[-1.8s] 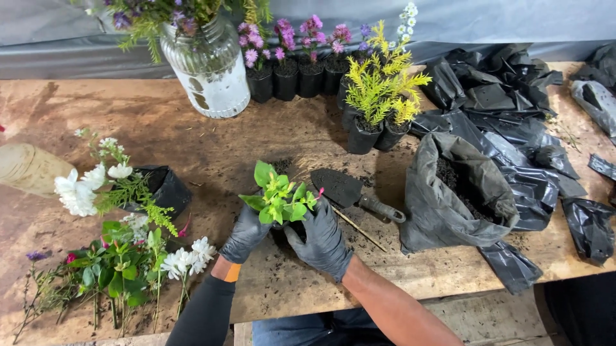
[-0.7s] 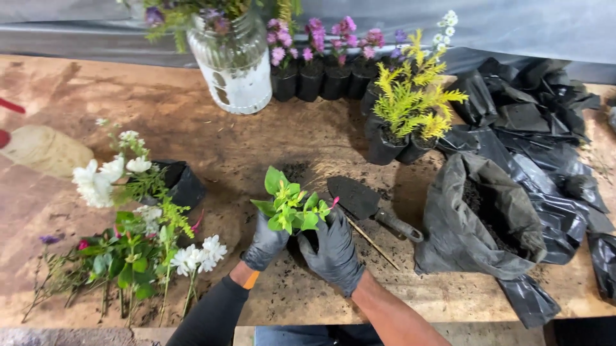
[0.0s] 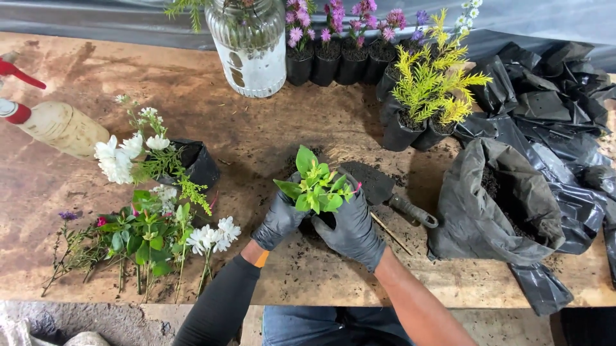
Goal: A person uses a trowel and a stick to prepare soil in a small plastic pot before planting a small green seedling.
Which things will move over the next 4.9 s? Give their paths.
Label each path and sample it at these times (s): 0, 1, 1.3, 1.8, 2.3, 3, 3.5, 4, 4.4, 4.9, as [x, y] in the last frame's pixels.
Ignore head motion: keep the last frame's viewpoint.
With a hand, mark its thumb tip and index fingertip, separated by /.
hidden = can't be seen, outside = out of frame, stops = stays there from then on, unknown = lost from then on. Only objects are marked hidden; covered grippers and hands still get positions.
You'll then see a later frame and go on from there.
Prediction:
green seedling in a small black plastic pot: [316, 192] [312, 190] [312, 192] [313, 192] [310, 190] [288, 182] [276, 183] [289, 174] [300, 178] [297, 183]
black garden trowel: [385, 192] [385, 192] [385, 192] [385, 192] [385, 192] [385, 192] [383, 190] [367, 197] [372, 216] [350, 193]
left hand: [323, 199]/[323, 182] [320, 201]/[308, 168] [318, 202]/[307, 168] [299, 213]/[298, 172] [318, 210]/[304, 175] [319, 200]/[293, 168] [309, 197]/[284, 175] [299, 183]/[287, 164] [311, 201]/[290, 171] [309, 202]/[293, 175]
right hand: [308, 211]/[313, 188] [311, 216]/[315, 190] [308, 217]/[310, 192] [311, 217]/[319, 192] [327, 211]/[326, 196] [383, 241]/[383, 227] [406, 215]/[400, 199] [395, 211]/[377, 192] [408, 236]/[390, 215] [388, 210]/[358, 189]

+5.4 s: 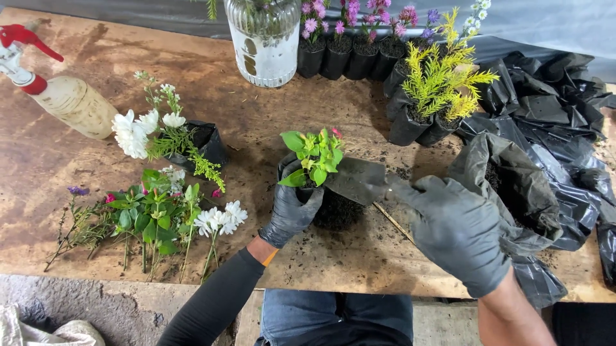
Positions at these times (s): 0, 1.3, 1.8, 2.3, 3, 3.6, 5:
black garden trowel: [375, 185] [397, 193] stops
left hand: [321, 183]/[314, 161] [292, 172]/[288, 155] [293, 173]/[287, 156] [335, 191]/[297, 153] [323, 188]/[300, 152] [311, 178]/[296, 160] [309, 181]/[297, 167]
right hand: [408, 204]/[386, 174] outside/[334, 334] unknown

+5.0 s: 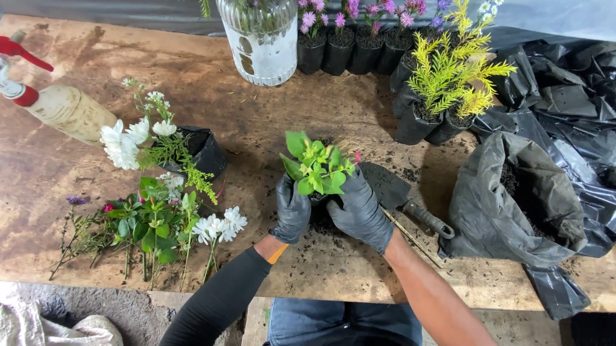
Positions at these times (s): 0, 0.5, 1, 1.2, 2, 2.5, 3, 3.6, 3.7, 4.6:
left hand: [310, 185]/[297, 171] [311, 188]/[307, 171] [300, 177]/[305, 174] [300, 178]/[307, 172] [314, 182]/[302, 166] [308, 180]/[300, 165] [308, 190]/[300, 175] [305, 184]/[302, 170] [308, 182]/[303, 168] [302, 187]/[303, 165]
right hand: [329, 195]/[322, 171] [335, 192]/[328, 178] [337, 201]/[326, 191] [329, 204]/[314, 194] [333, 195]/[327, 174] [336, 192]/[327, 175] [332, 199]/[320, 184] [332, 190]/[329, 177] [330, 190]/[327, 176] [327, 204]/[313, 188]

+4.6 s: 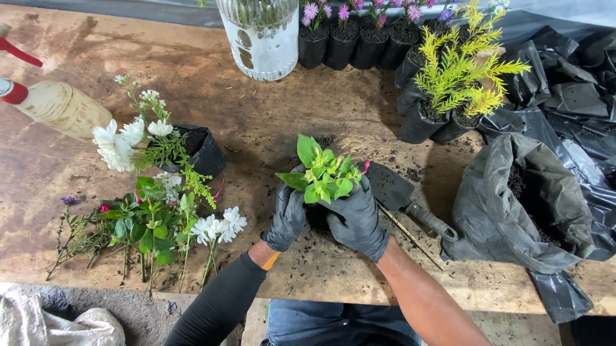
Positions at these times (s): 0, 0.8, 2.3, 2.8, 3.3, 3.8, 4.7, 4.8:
left hand: [302, 188]/[304, 165] [303, 183]/[304, 171] [303, 181]/[304, 169] [308, 182]/[307, 169] [310, 185]/[307, 175] [309, 182]/[305, 168] [314, 179]/[313, 171] [314, 180]/[313, 172]
right hand: [328, 206]/[314, 190] [326, 194]/[321, 177] [324, 205]/[318, 192] [325, 191]/[324, 175] [328, 192]/[328, 178] [329, 197]/[326, 183] [323, 188]/[327, 176] [325, 188]/[329, 176]

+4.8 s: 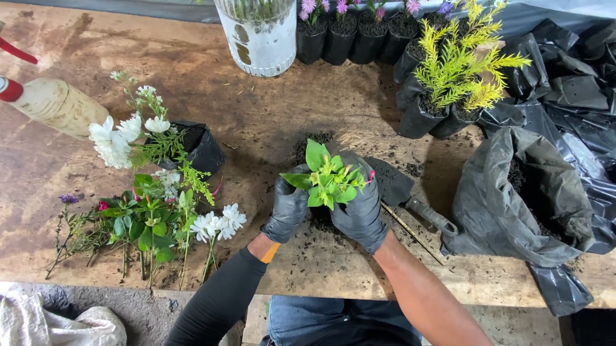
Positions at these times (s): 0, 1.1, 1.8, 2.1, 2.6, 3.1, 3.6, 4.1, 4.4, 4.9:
left hand: [314, 176]/[312, 168] [312, 181]/[310, 167] [321, 179]/[317, 165] [323, 185]/[320, 171] [315, 183]/[313, 164] [310, 184]/[309, 160] [311, 186]/[311, 161] [311, 185]/[312, 168] [312, 180]/[312, 177] [311, 178]/[311, 170]
right hand: [324, 184]/[328, 172] [324, 199]/[324, 179] [333, 188]/[334, 175] [326, 192]/[325, 178] [321, 202]/[318, 184] [324, 197]/[321, 178] [329, 189]/[329, 174] [330, 190]/[329, 175] [330, 190]/[329, 176] [328, 185]/[331, 172]

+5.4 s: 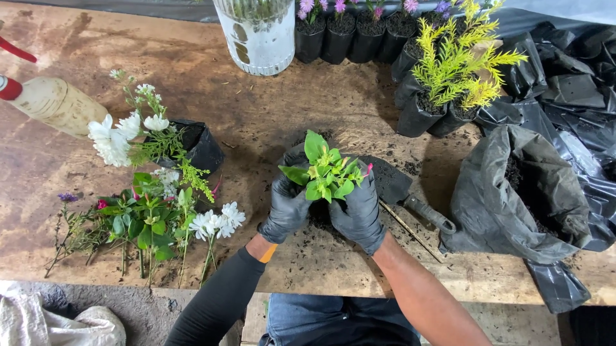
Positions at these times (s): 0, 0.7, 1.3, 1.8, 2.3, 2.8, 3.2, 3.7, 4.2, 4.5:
green seedling in a small black plastic pot: [324, 175] [318, 172] [318, 172] [322, 174] [323, 173] [324, 172] [326, 173] [325, 173] [332, 168] [369, 88]
left hand: [323, 181]/[314, 171] [315, 172]/[307, 165] [314, 172]/[306, 165] [315, 175]/[307, 169] [316, 176]/[309, 168] [318, 180]/[306, 152] [332, 202]/[313, 152] [333, 195]/[307, 152] [340, 188]/[316, 167] [380, 122]/[362, 117]
right hand: [328, 189]/[329, 174] [327, 189]/[324, 171] [330, 191]/[322, 173] [329, 187]/[325, 173] [330, 188]/[328, 171] [330, 191]/[327, 174] [334, 190]/[336, 172] [324, 198]/[326, 180] [328, 189]/[334, 176] [369, 126]/[374, 124]

